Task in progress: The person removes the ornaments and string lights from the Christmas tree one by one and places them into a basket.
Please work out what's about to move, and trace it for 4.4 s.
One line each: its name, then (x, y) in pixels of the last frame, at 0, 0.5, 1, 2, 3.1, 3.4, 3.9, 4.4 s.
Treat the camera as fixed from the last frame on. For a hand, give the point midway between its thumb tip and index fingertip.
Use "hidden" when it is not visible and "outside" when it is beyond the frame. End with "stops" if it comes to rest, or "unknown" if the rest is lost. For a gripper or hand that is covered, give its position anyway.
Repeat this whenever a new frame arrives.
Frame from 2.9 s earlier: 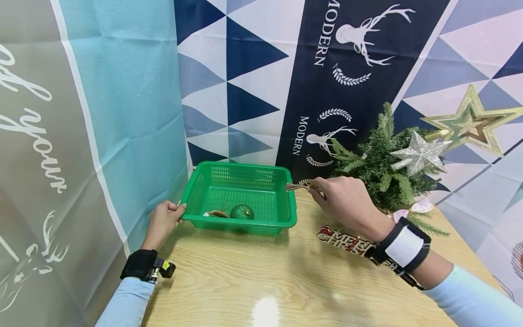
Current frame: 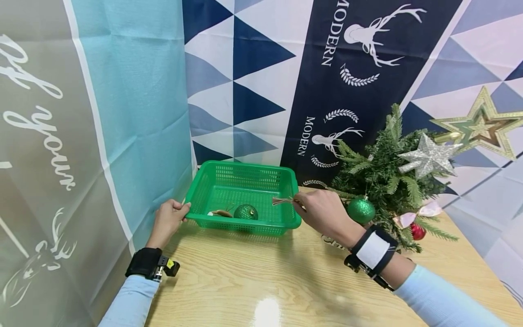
thin brown wooden ornament: (282, 201) (279, 203) (276, 206) (273, 210) (269, 215) (268, 216) (267, 217) hidden
right hand: (306, 206) (301, 207) (297, 208) (293, 214) (288, 217) stops

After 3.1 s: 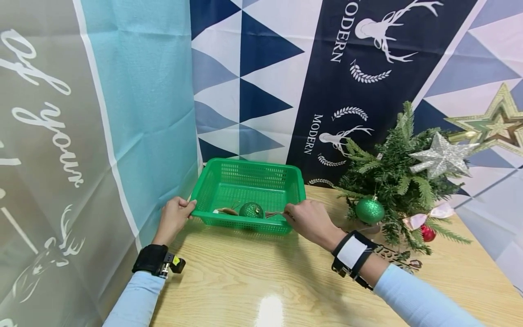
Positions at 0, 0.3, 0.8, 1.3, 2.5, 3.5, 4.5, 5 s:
silver glitter star: (442, 156) (442, 156) (442, 156) (442, 156) (441, 157) (441, 148) (377, 161) (362, 165)
right hand: (294, 216) (293, 218) (293, 219) (294, 219) (476, 173) (480, 162) (415, 171) (398, 175)

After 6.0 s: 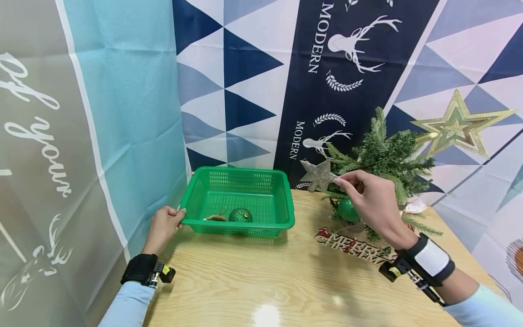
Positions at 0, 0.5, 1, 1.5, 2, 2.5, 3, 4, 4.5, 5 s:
silver glitter star: (318, 175) (307, 179) (299, 183) (290, 190) (282, 195) (279, 198) (277, 200) (270, 206) (268, 211) (268, 215)
right hand: (347, 182) (334, 185) (324, 188) (314, 193) (306, 200) (303, 201) (300, 202) (293, 207) (289, 211) (287, 215)

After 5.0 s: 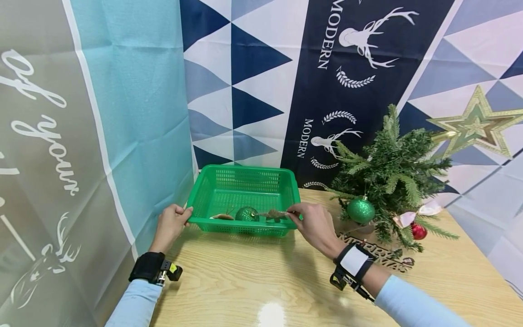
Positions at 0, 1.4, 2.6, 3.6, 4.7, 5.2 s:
green ball ornament: (360, 211) (364, 210) (357, 191) (331, 209) (306, 210) (299, 212)
right hand: (295, 215) (381, 183) (384, 169) (355, 186) (328, 188) (317, 191)

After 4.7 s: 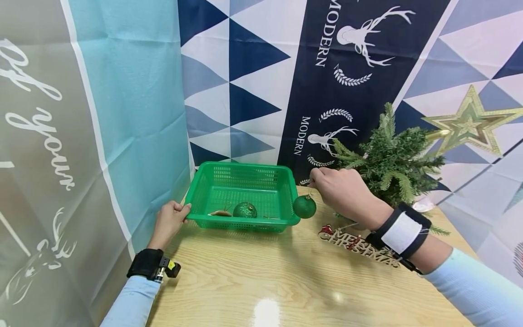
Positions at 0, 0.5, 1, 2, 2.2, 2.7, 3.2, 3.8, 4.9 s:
green ball ornament: (304, 207) (296, 208) (288, 205) (283, 204) (281, 206) (276, 205) (271, 206) (268, 207) (258, 184)
right hand: (325, 185) (314, 188) (309, 189) (301, 190) (299, 190) (293, 192) (288, 195) (282, 201) (312, 226)

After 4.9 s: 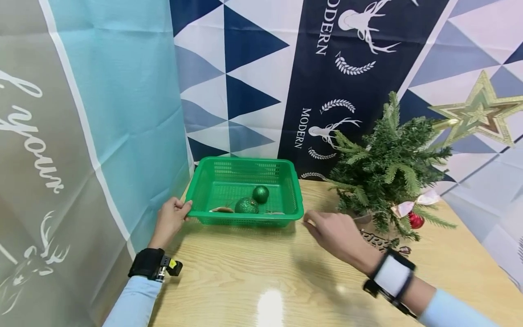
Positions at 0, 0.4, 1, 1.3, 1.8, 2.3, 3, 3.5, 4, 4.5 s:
wooden Merry Christmas sign: (378, 242) (378, 242) (375, 237) (380, 236) (392, 239) (401, 248) (403, 243) (385, 236) (376, 234) (364, 229)
right hand: (315, 222) (399, 222) (395, 220) (398, 215) (404, 211) (404, 212) (398, 200) (388, 194) (381, 192) (374, 189)

